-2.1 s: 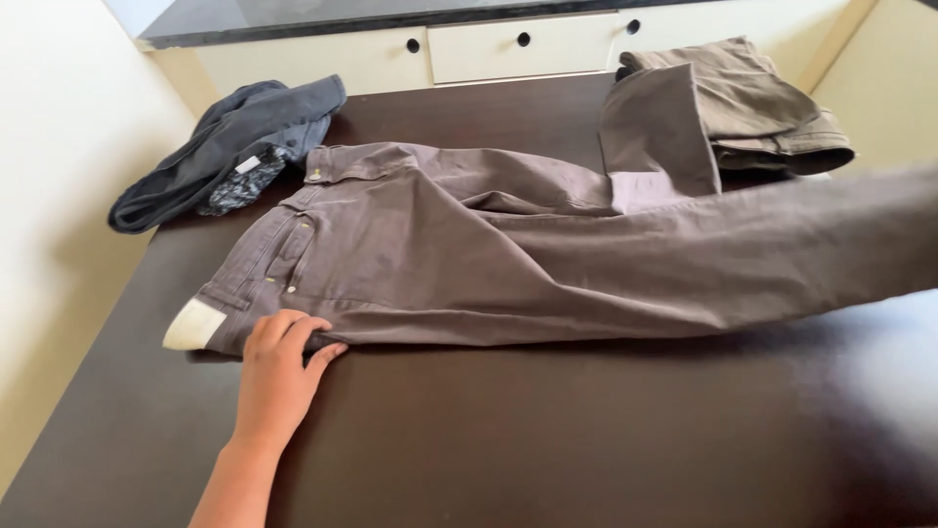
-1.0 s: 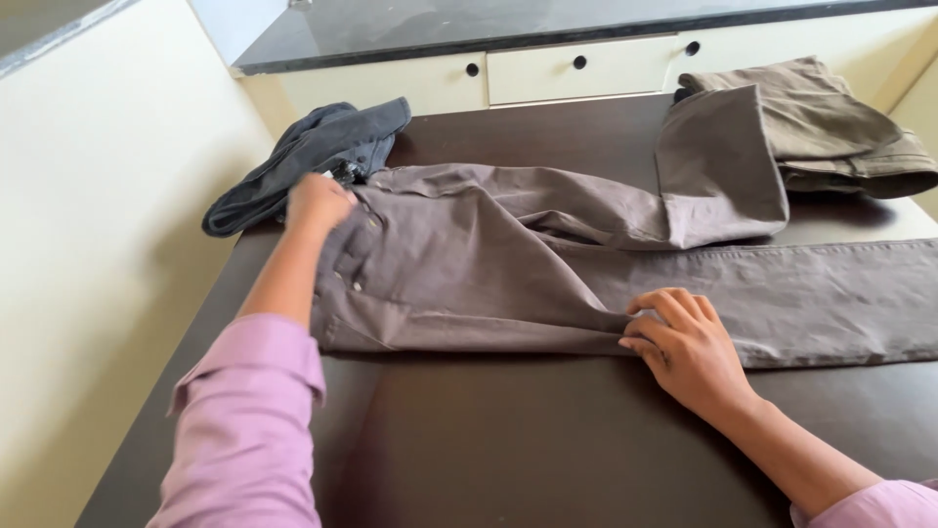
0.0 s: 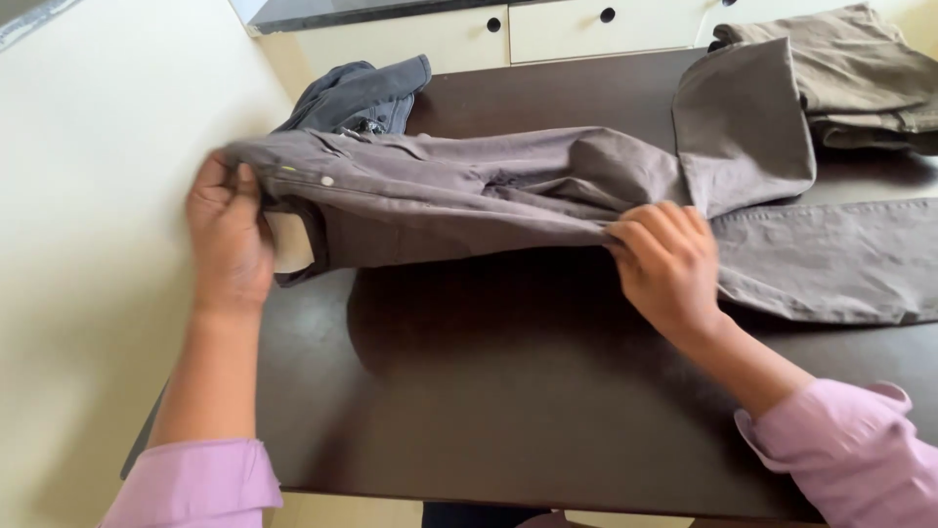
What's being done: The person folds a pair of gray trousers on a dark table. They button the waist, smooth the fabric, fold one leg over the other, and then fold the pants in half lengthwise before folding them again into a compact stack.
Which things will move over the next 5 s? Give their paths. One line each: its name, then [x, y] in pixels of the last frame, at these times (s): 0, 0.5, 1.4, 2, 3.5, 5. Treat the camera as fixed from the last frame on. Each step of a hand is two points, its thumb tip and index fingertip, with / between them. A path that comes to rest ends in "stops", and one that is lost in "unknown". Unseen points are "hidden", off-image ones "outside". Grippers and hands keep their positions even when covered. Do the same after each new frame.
gray trousers: [542, 213] [552, 273] [543, 276] [548, 276] [496, 271] [524, 261]
left hand: [258, 170]/[266, 160] [315, 414]/[302, 371] [369, 411]/[361, 390] [383, 334]/[346, 321] [208, 359]/[200, 317] [353, 281]/[369, 263]
right hand: [615, 263]/[615, 259] [628, 403]/[613, 385] [567, 361]/[576, 339] [570, 363]/[577, 343] [318, 297]/[301, 274] [324, 209]/[287, 194]

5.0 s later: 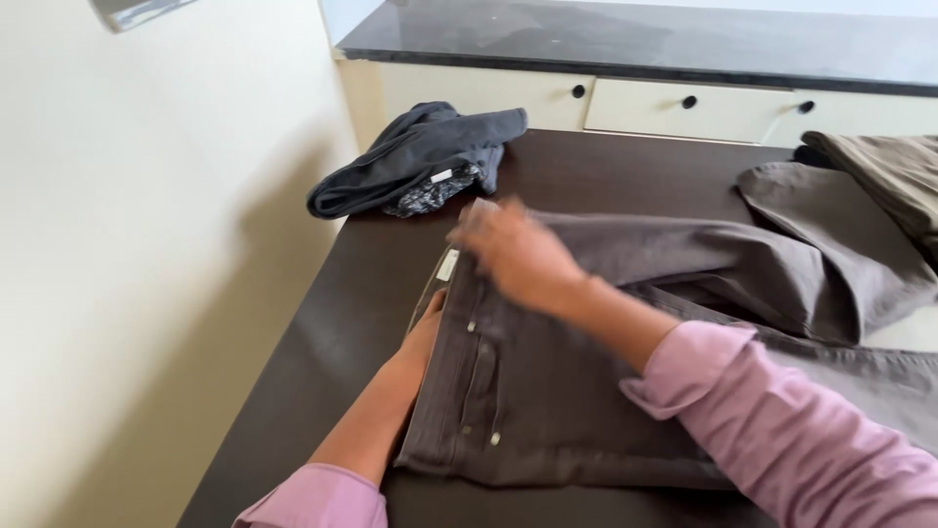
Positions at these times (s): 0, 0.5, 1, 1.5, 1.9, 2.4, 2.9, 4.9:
gray trousers: [703, 345] [667, 349] [675, 354] [678, 354] [599, 363] [744, 375] [777, 393] [719, 382]
left hand: [475, 337]/[491, 319] [462, 334]/[468, 307] [464, 289]/[468, 281] [438, 287]/[423, 256] [625, 404]/[627, 385] [635, 500]/[619, 462] outside/[834, 511] [593, 465]/[592, 425]
right hand: [494, 263]/[459, 243] [743, 404]/[711, 385] outside outside outside unknown

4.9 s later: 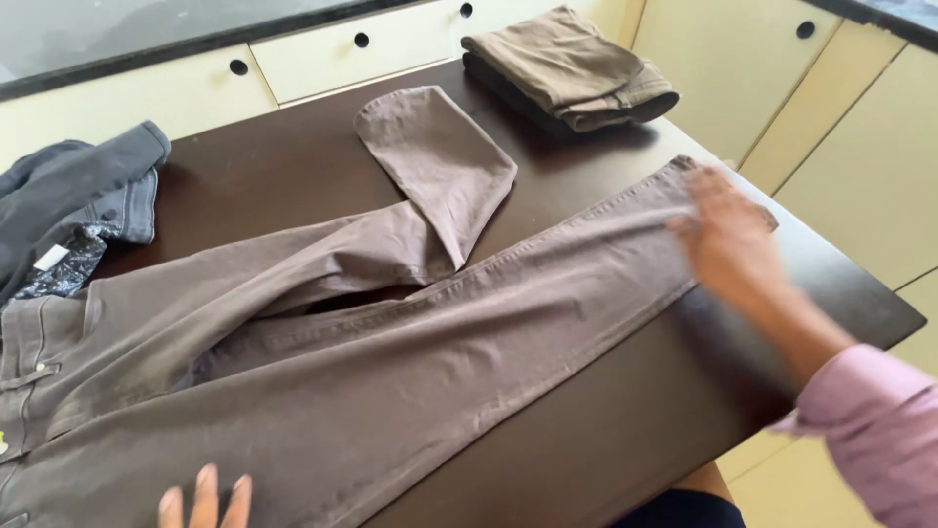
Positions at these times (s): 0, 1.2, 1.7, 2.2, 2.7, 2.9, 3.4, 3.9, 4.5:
gray trousers: [322, 367] [333, 354] [313, 378] [329, 389] [352, 359] [353, 365] [360, 336] [321, 348] [319, 353]
left hand: [265, 506]/[253, 465] [233, 525]/[199, 472] outside [178, 443]/[184, 423] [218, 274]/[224, 274] [250, 279]/[250, 274] [296, 315]/[296, 308] [408, 388]/[400, 335] [360, 372]/[352, 359]

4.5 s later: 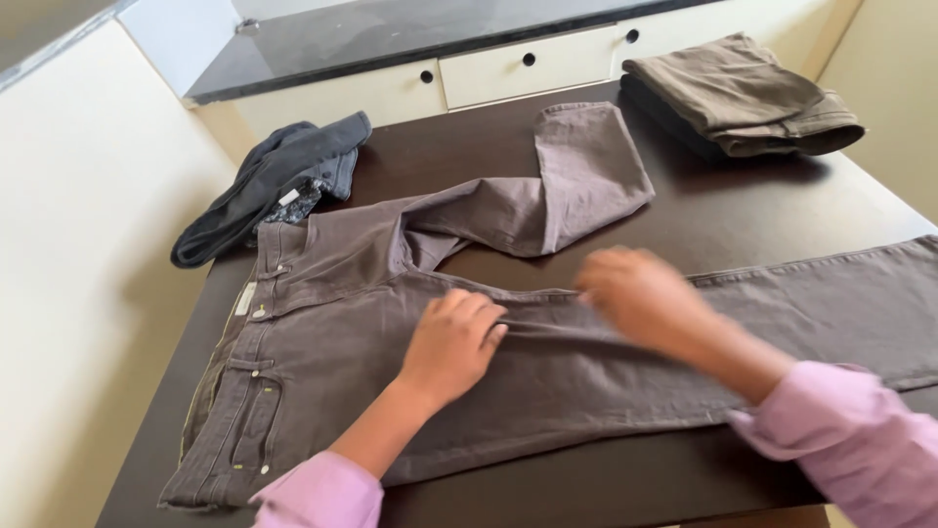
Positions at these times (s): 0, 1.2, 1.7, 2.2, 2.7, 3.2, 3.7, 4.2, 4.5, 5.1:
left hand: [500, 334]/[493, 322] [594, 297]/[588, 286] [584, 282]/[584, 280] [584, 378]/[605, 334] [608, 339]/[619, 307] [549, 355]/[543, 300] [358, 358]/[343, 315] [516, 365]/[509, 316] [446, 426]/[434, 368] [537, 368]/[540, 327]
right hand: [595, 303]/[592, 290] [598, 389]/[600, 365] [611, 401]/[607, 389] [680, 299]/[681, 249] [627, 382]/[623, 320] [895, 294]/[912, 251] [917, 279]/outside [553, 387]/[555, 330] [776, 352]/[812, 297] [647, 357]/[647, 304]

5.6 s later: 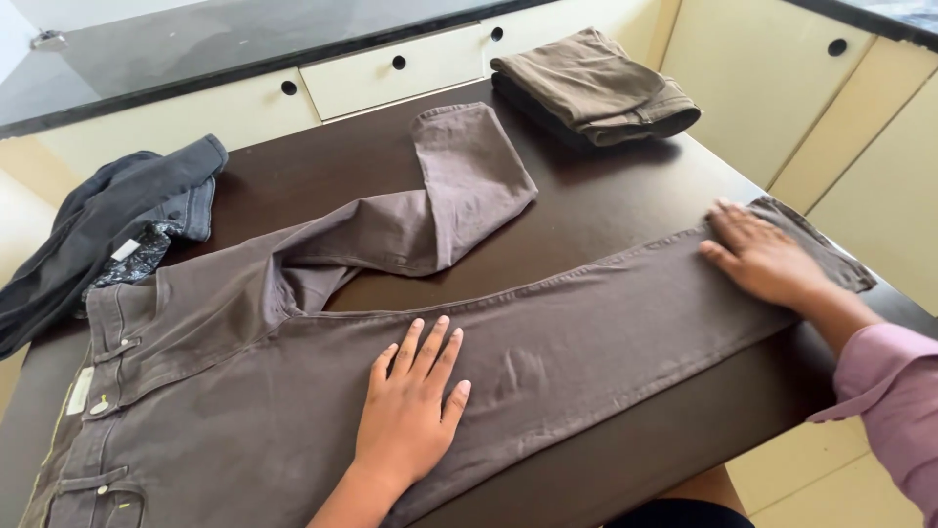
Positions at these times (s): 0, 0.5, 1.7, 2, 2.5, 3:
gray trousers: [366, 334] [369, 335] [373, 331] [391, 333] [393, 347] [410, 333]
left hand: [465, 384]/[454, 332] [360, 400]/[334, 348] [347, 344]/[346, 312] [355, 342]/[355, 313] [379, 339]/[388, 305] [387, 202]/[392, 206]
right hand: [702, 248]/[710, 206] [736, 230]/[750, 193] [423, 168]/[406, 169] [449, 78]/[443, 67] [591, 20]/outside [676, 152]/[684, 145]

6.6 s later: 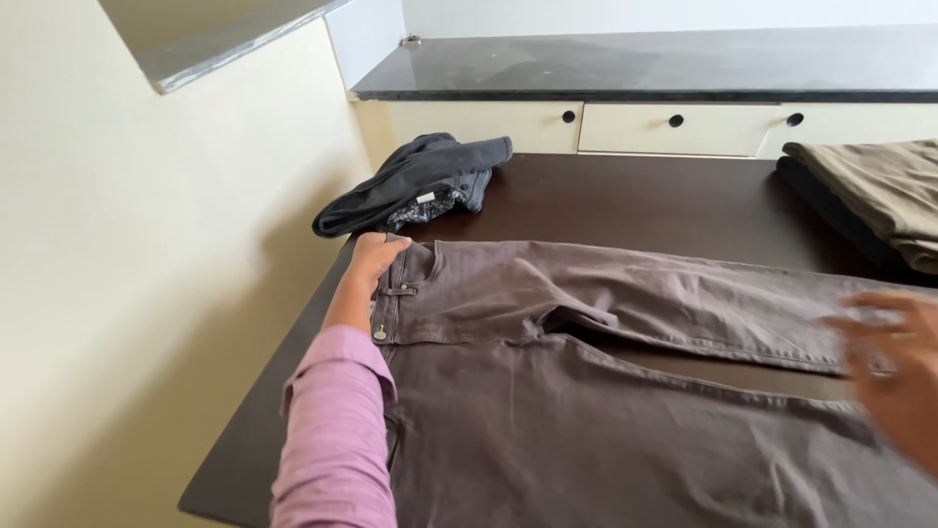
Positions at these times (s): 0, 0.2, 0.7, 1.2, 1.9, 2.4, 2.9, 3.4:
gray trousers: [601, 367] [582, 360] [561, 373] [572, 369] [583, 372] [579, 371] [592, 392] [593, 393]
left hand: [408, 240]/[405, 246] [373, 240]/[376, 233] [391, 247]/[402, 253] [372, 241]/[373, 241] [388, 262]/[378, 232] [354, 245]/[353, 225] [466, 280]/[469, 248] [467, 287]/[474, 259]
right hand: [852, 361]/[828, 365] [606, 341]/[574, 334] [439, 297]/[436, 263] [444, 299]/[449, 259] [443, 304]/[450, 266] [449, 299]/[454, 270] [518, 330]/[521, 302] outside

